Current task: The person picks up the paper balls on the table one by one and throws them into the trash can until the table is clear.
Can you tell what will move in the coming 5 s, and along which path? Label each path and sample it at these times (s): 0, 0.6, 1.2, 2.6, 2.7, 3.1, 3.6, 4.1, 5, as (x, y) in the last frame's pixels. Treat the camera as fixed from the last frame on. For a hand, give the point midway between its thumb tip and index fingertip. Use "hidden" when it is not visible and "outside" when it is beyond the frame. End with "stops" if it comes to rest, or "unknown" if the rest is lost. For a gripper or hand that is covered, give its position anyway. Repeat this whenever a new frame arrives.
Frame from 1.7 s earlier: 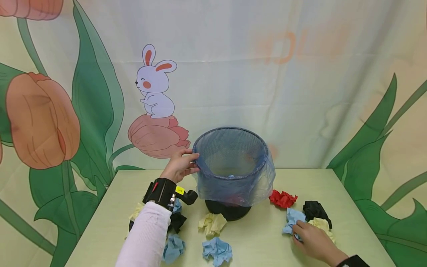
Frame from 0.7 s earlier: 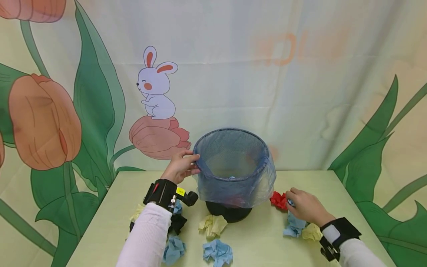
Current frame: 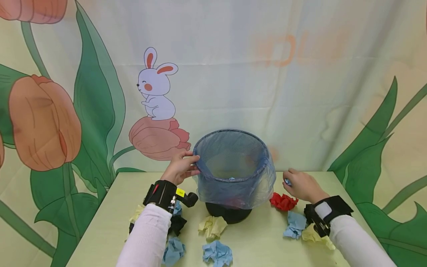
crumpled blue paper ball: (288, 182) (284, 167) (282, 156) (260, 135) (257, 135) (250, 136) (238, 140) (238, 140) hidden
right hand: (272, 177) (268, 165) (267, 154) (247, 136) (245, 136) (238, 137) (228, 141) (226, 141) (224, 141)

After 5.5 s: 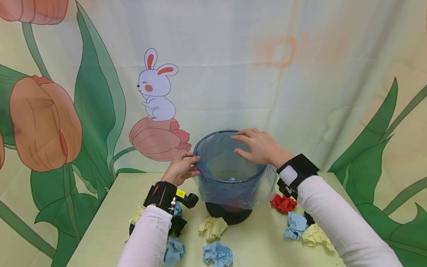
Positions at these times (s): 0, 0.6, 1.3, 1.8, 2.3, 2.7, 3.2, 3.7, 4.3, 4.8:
crumpled yellow paper ball: (316, 237) (316, 237) (316, 237) (316, 237) (316, 237) (316, 237) (316, 237) (316, 237) (316, 237) (306, 238)
right hand: (227, 144) (239, 144) (255, 147) (262, 156) (260, 166) (264, 181) (266, 198) (274, 209) (289, 213) (289, 222)

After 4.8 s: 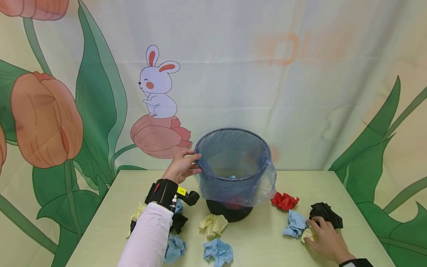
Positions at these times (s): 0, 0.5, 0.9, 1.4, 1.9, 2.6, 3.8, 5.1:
crumpled yellow paper ball: (308, 235) (307, 238) (306, 234) (306, 222) (300, 204) (294, 176) (278, 145) (247, 137)
right hand: (289, 221) (289, 224) (289, 221) (289, 213) (284, 196) (277, 172) (264, 143) (236, 135)

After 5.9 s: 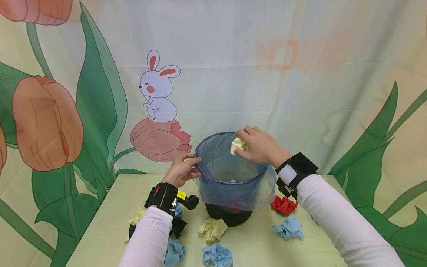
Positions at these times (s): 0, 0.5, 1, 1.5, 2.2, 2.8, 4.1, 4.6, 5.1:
crumpled yellow paper ball: (239, 146) (221, 177) stops
crumpled blue paper ball: (289, 228) (289, 228) (289, 228) (289, 228) (289, 228) (289, 228) (289, 228) (282, 233) (280, 231)
right hand: (229, 143) (228, 143) (234, 144) (251, 143) (266, 159) (269, 183) (266, 219) stops

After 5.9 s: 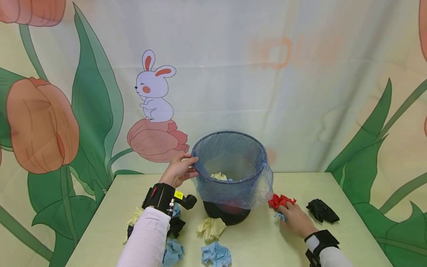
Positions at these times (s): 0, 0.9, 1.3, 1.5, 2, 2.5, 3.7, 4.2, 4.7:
crumpled blue paper ball: (280, 217) (282, 185) (281, 175) (280, 171) (279, 157) (275, 147) (249, 139) (239, 142) (235, 143)
right hand: (267, 207) (268, 180) (266, 171) (266, 167) (265, 156) (261, 146) (238, 138) (228, 142) (224, 143)

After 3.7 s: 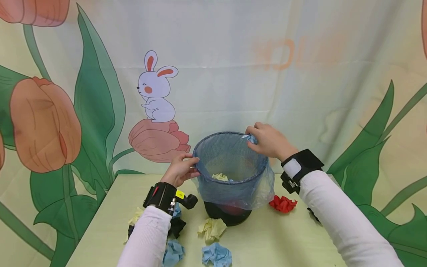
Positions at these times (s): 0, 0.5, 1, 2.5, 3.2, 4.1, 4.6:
crumpled blue paper ball: (251, 139) (240, 143) (236, 144) (233, 180) stops
right hand: (239, 139) (229, 143) (225, 143) (259, 146) (266, 161) (264, 183) (262, 187)

